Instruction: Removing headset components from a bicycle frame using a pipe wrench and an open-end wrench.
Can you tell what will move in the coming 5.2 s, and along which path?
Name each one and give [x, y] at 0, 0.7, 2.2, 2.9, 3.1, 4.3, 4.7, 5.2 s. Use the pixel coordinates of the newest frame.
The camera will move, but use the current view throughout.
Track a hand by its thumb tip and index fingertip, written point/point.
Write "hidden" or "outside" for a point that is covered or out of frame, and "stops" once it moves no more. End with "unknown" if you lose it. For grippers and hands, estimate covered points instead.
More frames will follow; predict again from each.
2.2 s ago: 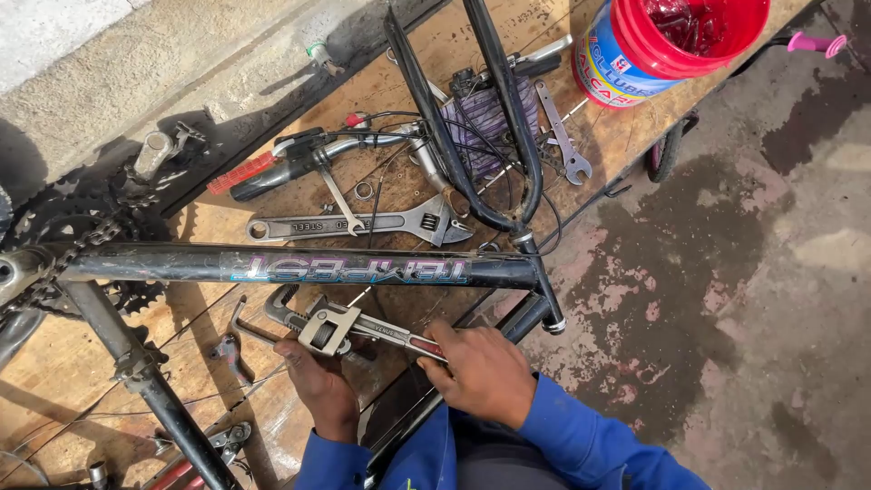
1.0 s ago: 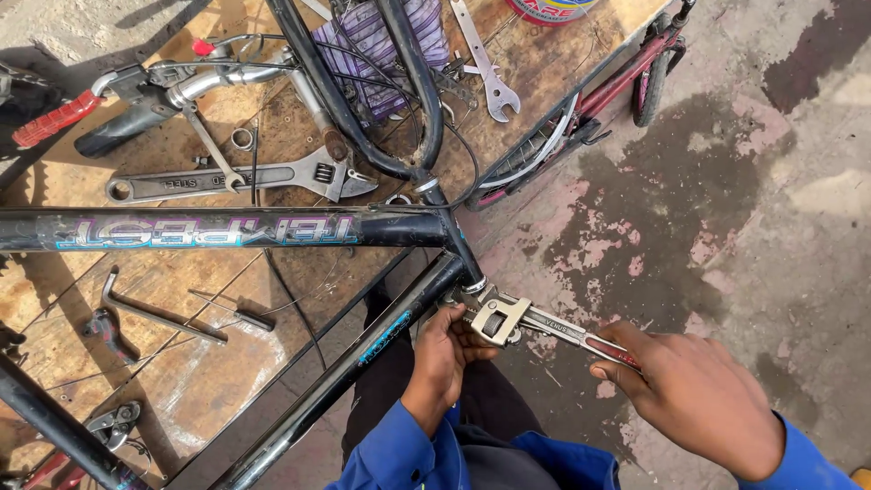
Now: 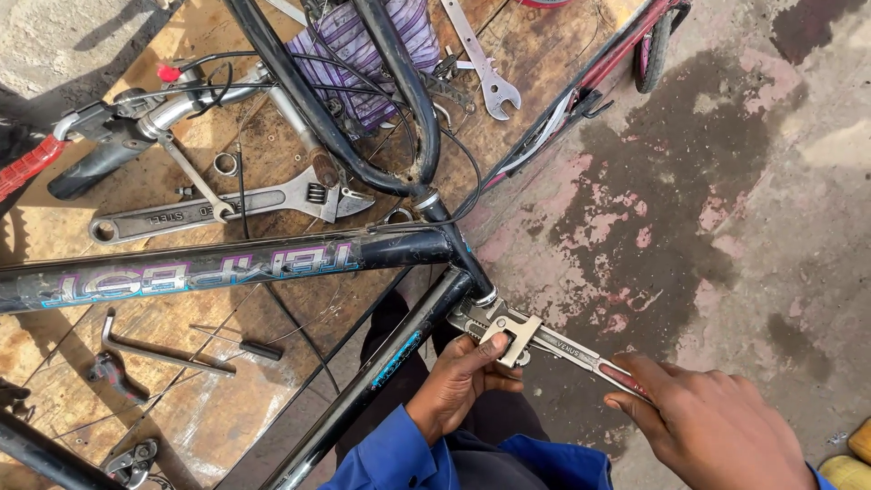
pipe wrench with red handle: [572, 353] [566, 349] [570, 323] [567, 323] [567, 324] [568, 331] [560, 325] [562, 332]
left hand: [505, 337]/[486, 347] [494, 331]/[493, 347] [497, 324]/[508, 328] [493, 312]/[513, 313] [492, 319]/[506, 325] [490, 324]/[499, 341] [487, 317]/[498, 338] [459, 317]/[472, 326]
right hand: [613, 403]/[618, 367] [613, 400]/[630, 383] [606, 363]/[609, 329] [602, 362]/[614, 345] [603, 361]/[614, 343] [603, 380]/[617, 359] [602, 365]/[624, 352] [606, 376]/[617, 358]

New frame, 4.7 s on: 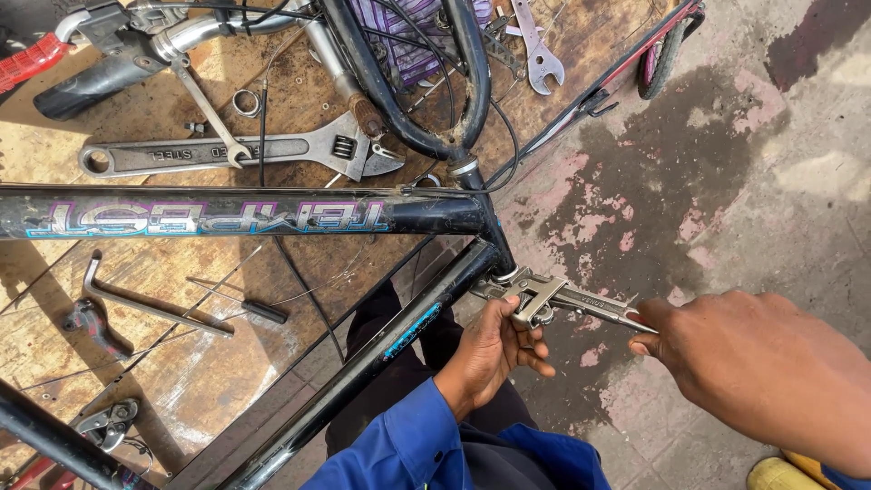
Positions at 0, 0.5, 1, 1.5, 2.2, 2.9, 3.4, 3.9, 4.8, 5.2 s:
pipe wrench with red handle: [596, 308] [595, 315] [598, 315] [591, 321] [590, 313] [591, 304] [591, 322] [594, 307] [580, 320] [588, 333]
left hand: [515, 296]/[523, 319] [481, 295]/[495, 305] [473, 293]/[478, 297] [474, 264]/[510, 260] [475, 267]/[505, 261] [471, 272]/[500, 251] [481, 268]/[513, 261] [474, 277]/[508, 260] [474, 299]/[509, 323] [521, 312]/[531, 330]
right hand: [645, 348]/[665, 338] [648, 360]/[656, 343] [648, 373]/[664, 348] [629, 368]/[647, 354] [626, 359]/[645, 324] [619, 344]/[648, 323] [624, 367]/[630, 322] [628, 349]/[635, 308] [642, 361]/[621, 313] [671, 410]/[626, 331]

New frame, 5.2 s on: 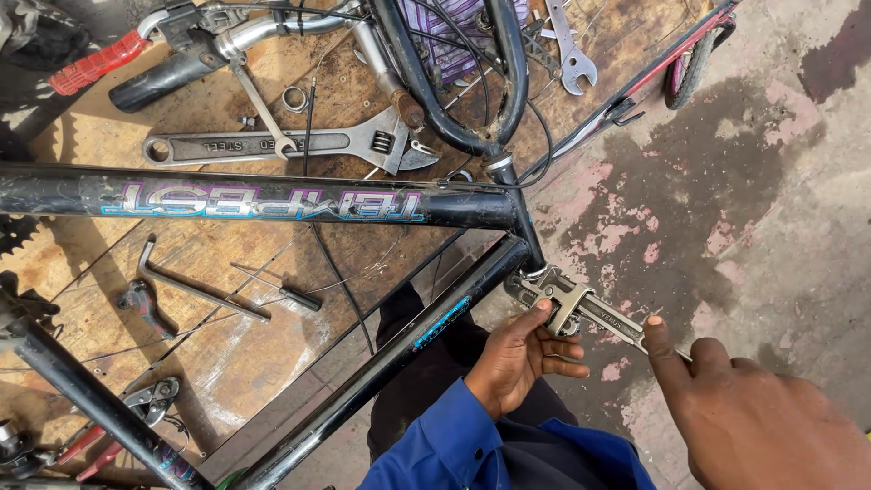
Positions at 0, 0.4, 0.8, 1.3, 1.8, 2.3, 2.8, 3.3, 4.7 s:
pipe wrench with red handle: [615, 324] [622, 324] [628, 321] [632, 326] [628, 322] [626, 316] [616, 324] [632, 335] [628, 349]
left hand: [547, 303]/[557, 321] [550, 299]/[561, 302] [549, 311]/[539, 323] [550, 309]/[547, 322] [546, 306]/[540, 317] [544, 299]/[539, 309] [546, 290]/[531, 312] [542, 289]/[524, 310] [532, 290]/[522, 304]
right hand: [702, 400]/[655, 322] [699, 386]/[654, 307] [711, 373]/[653, 310] [683, 367]/[666, 315] [678, 366]/[660, 315] [678, 351]/[673, 331] [642, 380]/[672, 362] [697, 402]/[663, 351] [695, 362]/[657, 409]

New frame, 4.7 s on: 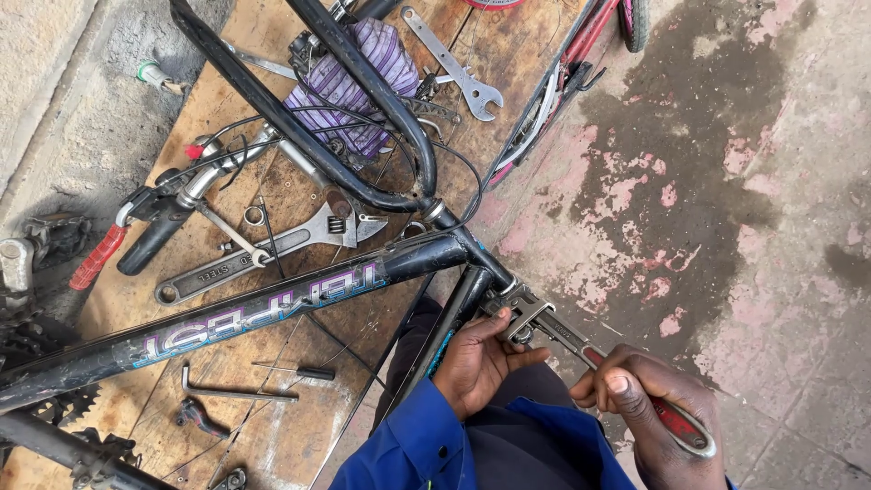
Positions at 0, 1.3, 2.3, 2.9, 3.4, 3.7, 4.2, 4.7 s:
pipe wrench with red handle: [585, 353] [582, 346] [589, 328] [620, 313] [633, 293] [640, 280] [606, 327] [637, 328]
left hand: [506, 311]/[500, 328] [518, 306]/[523, 308] [503, 293]/[506, 254] [500, 277]/[499, 260] [504, 272]/[502, 262] [507, 273]/[503, 261] [505, 286]/[523, 251] [487, 304]/[517, 273]
right hand: [612, 368]/[602, 413] [605, 363]/[612, 404] [601, 337]/[597, 388] [648, 311]/[624, 363] [672, 283]/[638, 346] [676, 244]/[653, 299] [610, 336]/[612, 384] [666, 345]/[663, 363]

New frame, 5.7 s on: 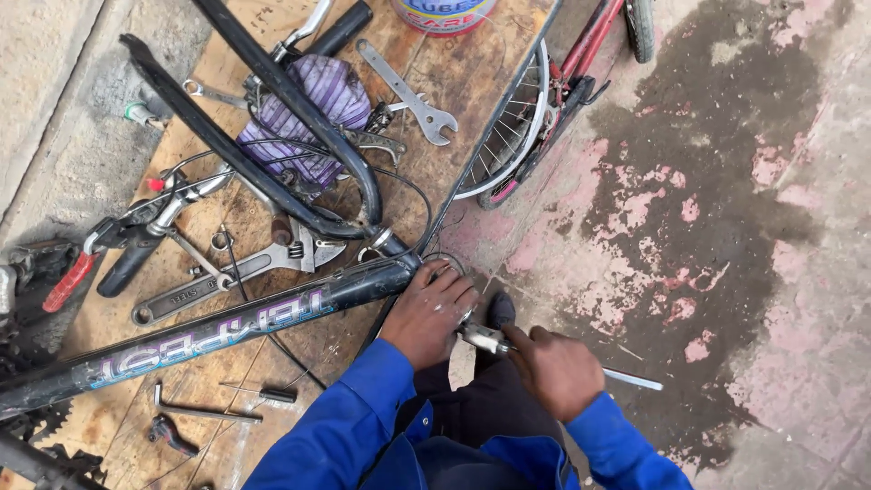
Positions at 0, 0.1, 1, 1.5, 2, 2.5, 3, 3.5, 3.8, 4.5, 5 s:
pipe wrench with red handle: [547, 358] [565, 358] [550, 282] [553, 275] [558, 267] [556, 273] [561, 287] [561, 279] [567, 291] [580, 299] [576, 283]
left hand: [455, 326]/[475, 293] [457, 334]/[489, 284] [461, 353]/[454, 281] [469, 350]/[455, 296] [459, 342]/[446, 310] [443, 316]/[451, 308] [448, 292]/[459, 291] [436, 294]/[452, 297] [436, 297]/[453, 285] [451, 297]/[467, 295] [447, 293]/[460, 292]
right hand: [511, 353]/[507, 324] [533, 350]/[525, 322] [518, 296]/[495, 286] [530, 292]/[497, 284] [541, 280]/[496, 273] [528, 297]/[492, 277] [507, 356]/[499, 280] [506, 349]/[515, 289] [498, 349]/[521, 303] [499, 362]/[523, 299] [499, 351]/[524, 298]

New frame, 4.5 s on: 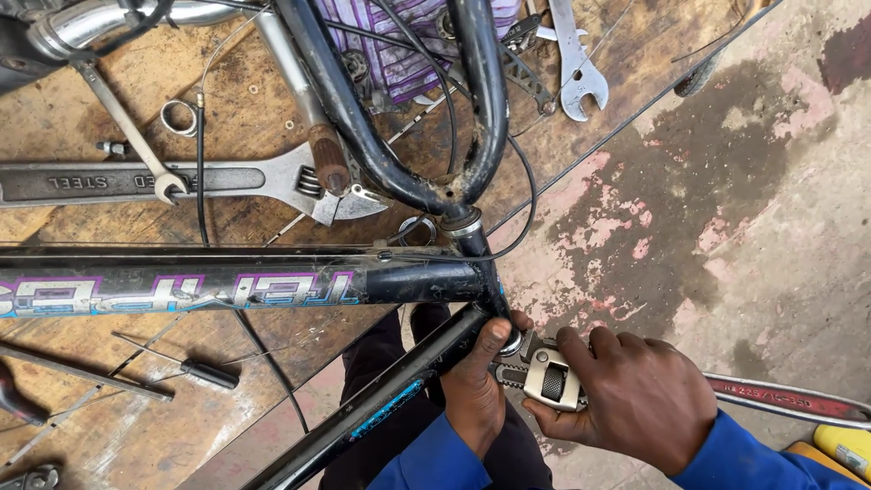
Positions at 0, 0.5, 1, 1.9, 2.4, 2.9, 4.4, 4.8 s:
pipe wrench with red handle: [661, 384] [658, 360] [649, 345] [634, 324] [680, 418] [682, 386] [675, 416] [675, 408]
left hand: [505, 325]/[519, 324] [500, 318]/[511, 318] [501, 315]/[515, 316] [499, 310]/[515, 315] [476, 325]/[516, 313] [482, 317]/[503, 318] [514, 322]/[526, 328] [514, 318]/[526, 327]
right hand: [527, 416]/[575, 347] [529, 402]/[572, 343] [533, 397]/[569, 334] [540, 389]/[569, 327] [504, 413]/[578, 364] [503, 412]/[532, 319] [495, 398]/[553, 332] [494, 394]/[555, 341]

